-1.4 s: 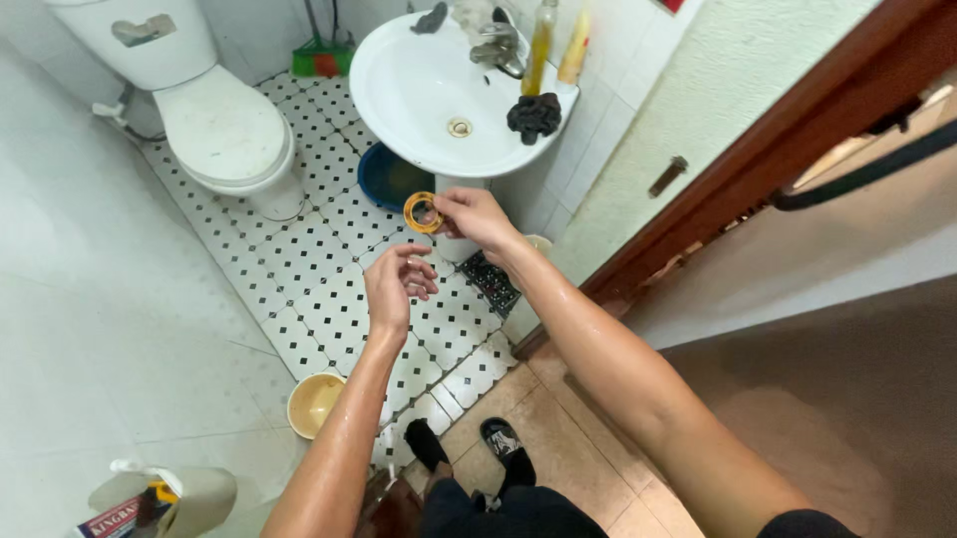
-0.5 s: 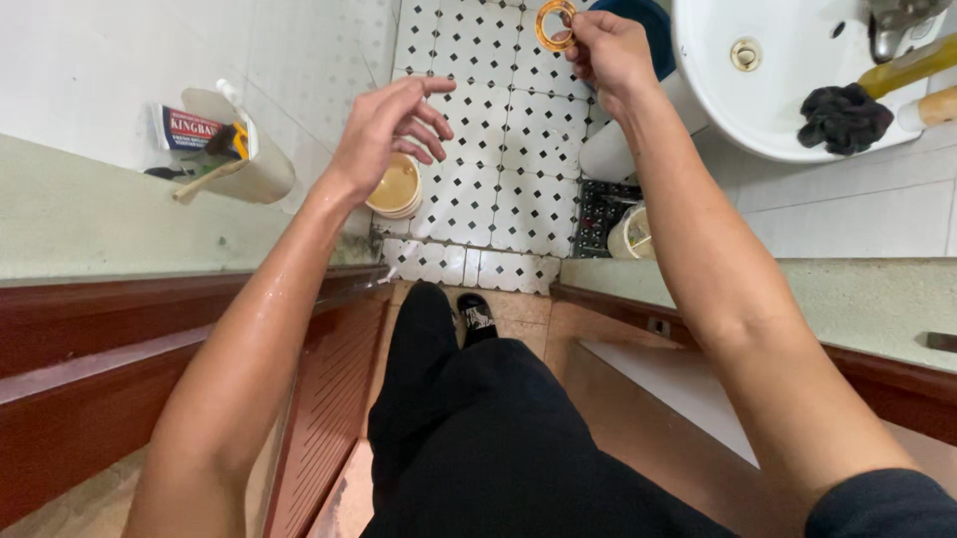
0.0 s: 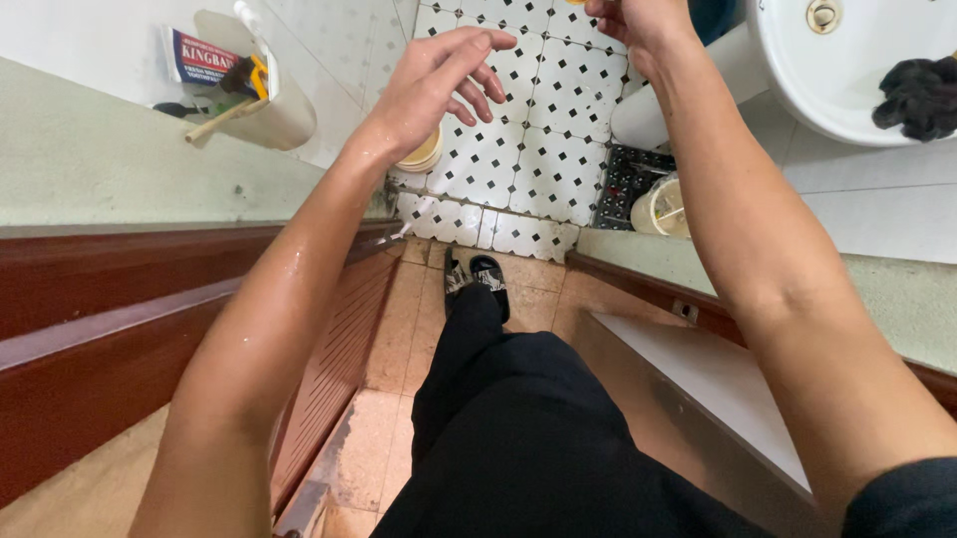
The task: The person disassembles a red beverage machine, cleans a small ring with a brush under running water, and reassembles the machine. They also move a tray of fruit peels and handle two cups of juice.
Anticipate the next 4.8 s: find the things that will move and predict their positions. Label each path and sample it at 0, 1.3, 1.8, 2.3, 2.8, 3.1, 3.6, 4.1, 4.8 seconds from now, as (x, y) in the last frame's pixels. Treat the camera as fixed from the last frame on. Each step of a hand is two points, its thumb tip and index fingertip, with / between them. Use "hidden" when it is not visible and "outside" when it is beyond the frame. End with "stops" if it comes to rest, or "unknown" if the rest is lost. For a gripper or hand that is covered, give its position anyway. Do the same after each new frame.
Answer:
yellow rubber ring: hidden (767, 217) outside outside outside outside outside outside outside
left hand: (482, 40)/(512, 43) (725, 179)/(729, 167) outside outside outside outside outside outside outside

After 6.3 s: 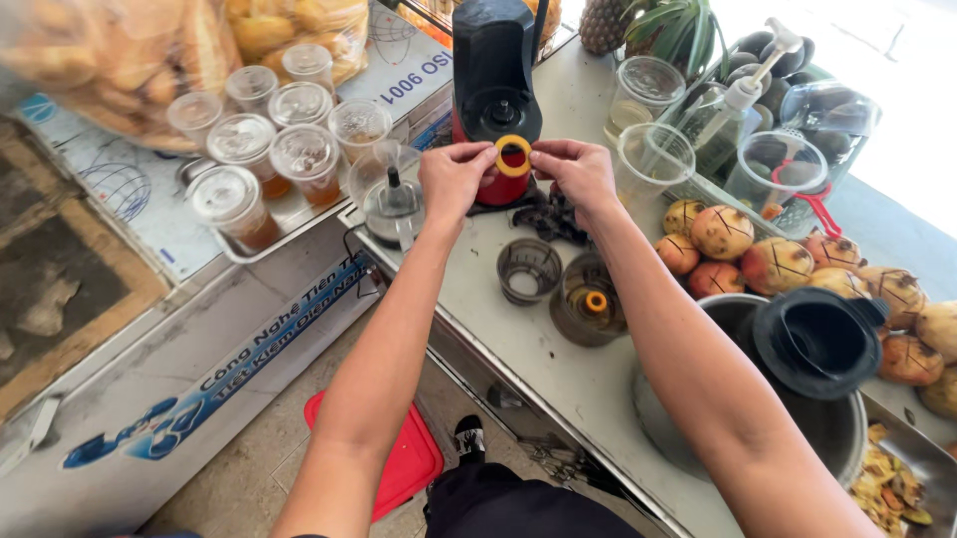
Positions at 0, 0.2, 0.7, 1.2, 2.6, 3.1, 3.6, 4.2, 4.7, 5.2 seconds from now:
yellow rubber ring: (513, 155) (507, 114) stops
left hand: (493, 149)/(492, 145) (489, 110)/(488, 104) (489, 105)/(485, 102) (497, 128)/(500, 97) (494, 131)/(485, 111) (498, 135)/(493, 120) (496, 139)/(486, 106) (500, 139)/(486, 101) (500, 141)/(492, 98) (503, 147)/(488, 113)
right hand: (533, 156)/(532, 149) (526, 117)/(526, 111) (522, 112)/(524, 106) (516, 121)/(515, 100) (513, 123)/(507, 99) (510, 121)/(507, 98) (515, 121)/(500, 93) (514, 122)/(498, 97) (517, 122)/(510, 93) (521, 133)/(523, 101)

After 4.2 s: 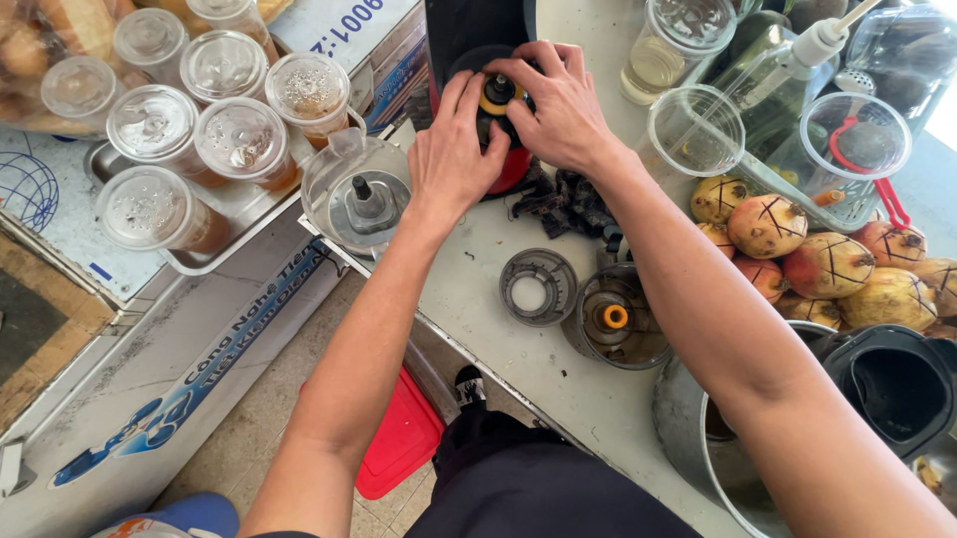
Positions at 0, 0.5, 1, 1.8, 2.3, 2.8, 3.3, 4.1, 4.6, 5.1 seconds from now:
left hand: (497, 129)/(476, 74) (499, 131)/(484, 72) (502, 140)/(480, 91) (503, 122)/(504, 64) (499, 128)/(522, 28) (502, 127)/(498, 55) (499, 114)/(502, 70) (495, 116)/(503, 68) (487, 106)/(491, 72) (499, 122)/(485, 100)
right hand: (517, 105)/(493, 69) (520, 108)/(511, 65) (526, 125)/(529, 78) (528, 124)/(521, 75) (527, 124)/(516, 73) (523, 117)/(514, 74) (527, 136)/(519, 100) (527, 142)/(513, 117) (529, 139)/(510, 112) (527, 91)/(511, 75)

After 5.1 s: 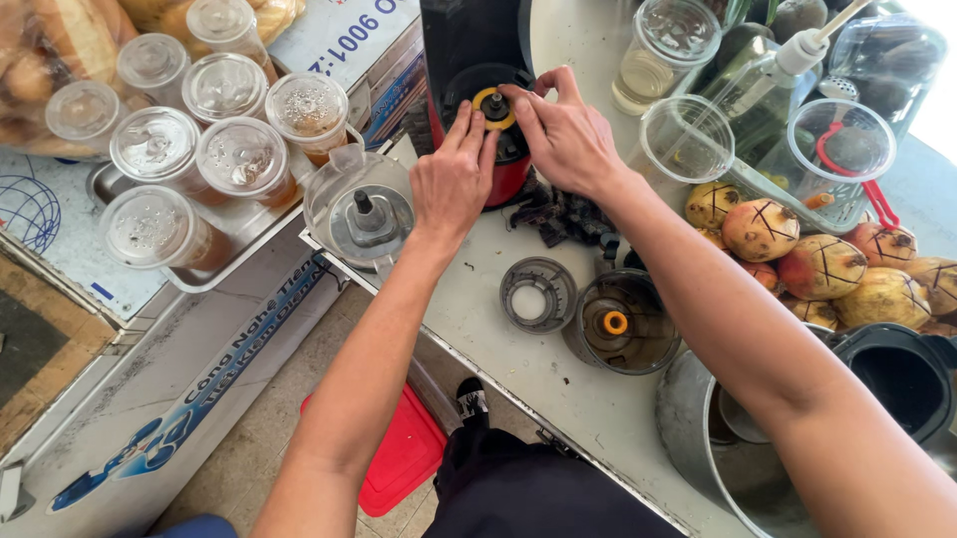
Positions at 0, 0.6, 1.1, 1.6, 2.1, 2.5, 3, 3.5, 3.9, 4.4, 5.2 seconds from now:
smoky juicer bowl with orange hub: (621, 321) (621, 321) (621, 321) (621, 321) (621, 321) (625, 321) (656, 303) (544, 139) (507, 78) (504, 73) (509, 95)
left hand: (494, 135)/(481, 114) (497, 157)/(508, 123) (499, 162)/(509, 129) (484, 134)/(475, 97) (644, 266)/(629, 231) (591, 286)/(607, 262) (656, 246)/(630, 229) (495, 142)/(469, 107) (445, 40)/(438, 29) (443, 6)/(442, 15) (525, 266)/(525, 244)
right hand: (522, 104)/(505, 90) (531, 109)/(514, 99) (527, 144)/(516, 122) (538, 177)/(514, 132) (692, 245)/(670, 207) (693, 290)/(663, 253) (671, 251)/(649, 226) (602, 98)/(594, 78) (567, 42)/(571, 52) (568, 53)/(558, 73) (551, 220)/(559, 216)

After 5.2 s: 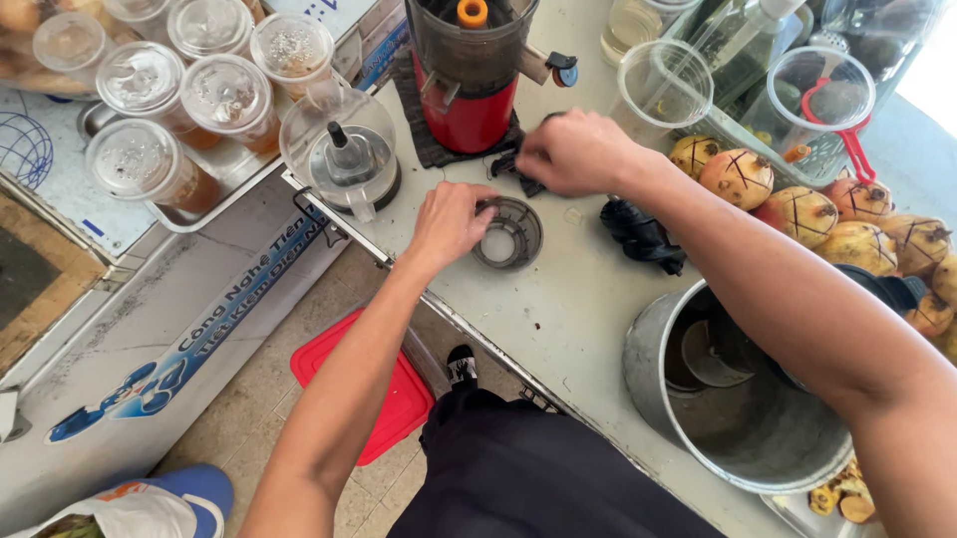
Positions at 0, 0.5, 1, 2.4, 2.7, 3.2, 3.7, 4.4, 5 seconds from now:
round juicer strainer basket: (505, 233) outside outside outside outside outside outside outside hidden
black juicer auger: (643, 236) (643, 236) (643, 236) (643, 236) (643, 236) (643, 236) (643, 236) (641, 156) outside
left hand: (497, 209)/(498, 188) outside outside outside outside (653, 49)/outside (715, 227)/(725, 181) (623, 197)/(613, 138) (510, 1)/outside
right hand: (519, 159)/(529, 158) outside outside outside (523, 2)/outside (724, 72)/(715, 12) outside/(947, 233) (690, 182)/(714, 74) outside

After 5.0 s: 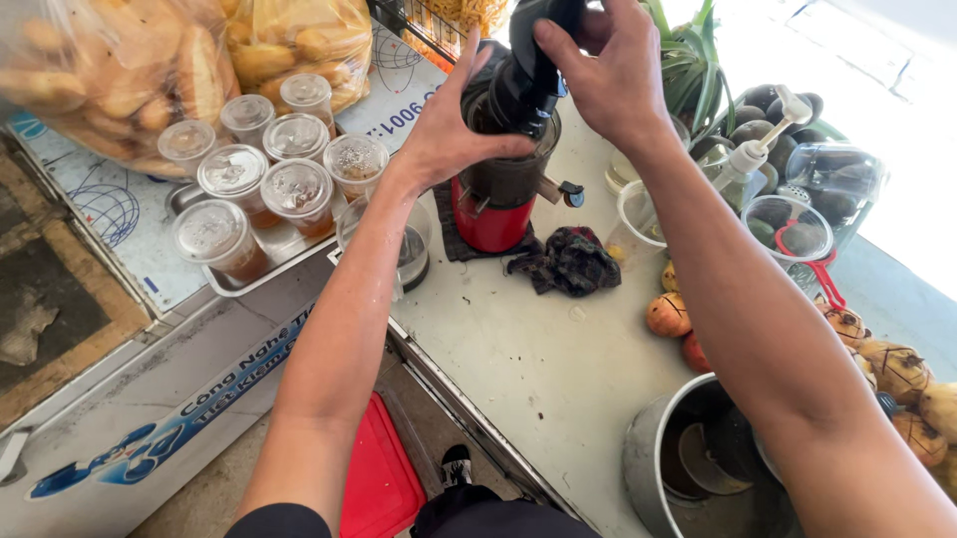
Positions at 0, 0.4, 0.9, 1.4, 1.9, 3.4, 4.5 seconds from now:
black juicer auger: (534, 63) (515, 92) (503, 106) (506, 117) stops
juicer lid with black feed hopper: (748, 448) (748, 448) (748, 448) (748, 448) (748, 448) (694, 162) (639, 46)
left hand: (536, 149)/(478, 24) (525, 164)/(481, 64) (526, 159)/(471, 56) (527, 160)/(472, 53) (694, 357)/(682, 254) (753, 185)/(649, 80) (627, 28)/outside
right hand: (540, 39)/outside (510, 82)/(525, 30) (510, 104)/(512, 48) (513, 117)/(523, 69) (717, 209)/(711, 188) (603, 212)/(765, 145) (628, 49)/(670, 13)

